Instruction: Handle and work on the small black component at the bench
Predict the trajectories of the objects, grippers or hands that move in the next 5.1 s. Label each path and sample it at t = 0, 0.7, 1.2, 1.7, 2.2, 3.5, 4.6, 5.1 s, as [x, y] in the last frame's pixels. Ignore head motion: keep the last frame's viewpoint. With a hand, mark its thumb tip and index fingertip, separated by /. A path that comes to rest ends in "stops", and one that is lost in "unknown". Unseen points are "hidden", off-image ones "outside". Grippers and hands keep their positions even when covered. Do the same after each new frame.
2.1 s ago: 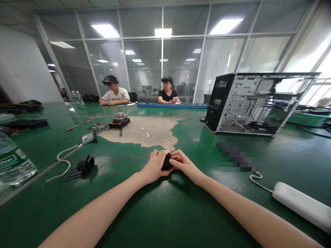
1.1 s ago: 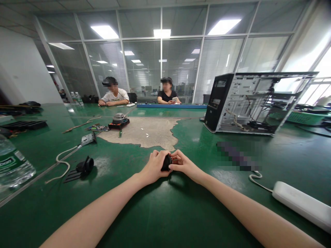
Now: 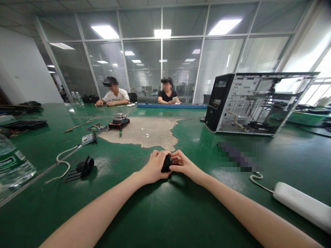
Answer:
right hand: [170, 167]/[172, 158] [170, 167]/[171, 157] [170, 162]/[171, 158] [170, 161]/[171, 158] [171, 161]/[173, 159] [170, 162]/[171, 158] [169, 166]/[171, 161] [171, 160]/[169, 158]

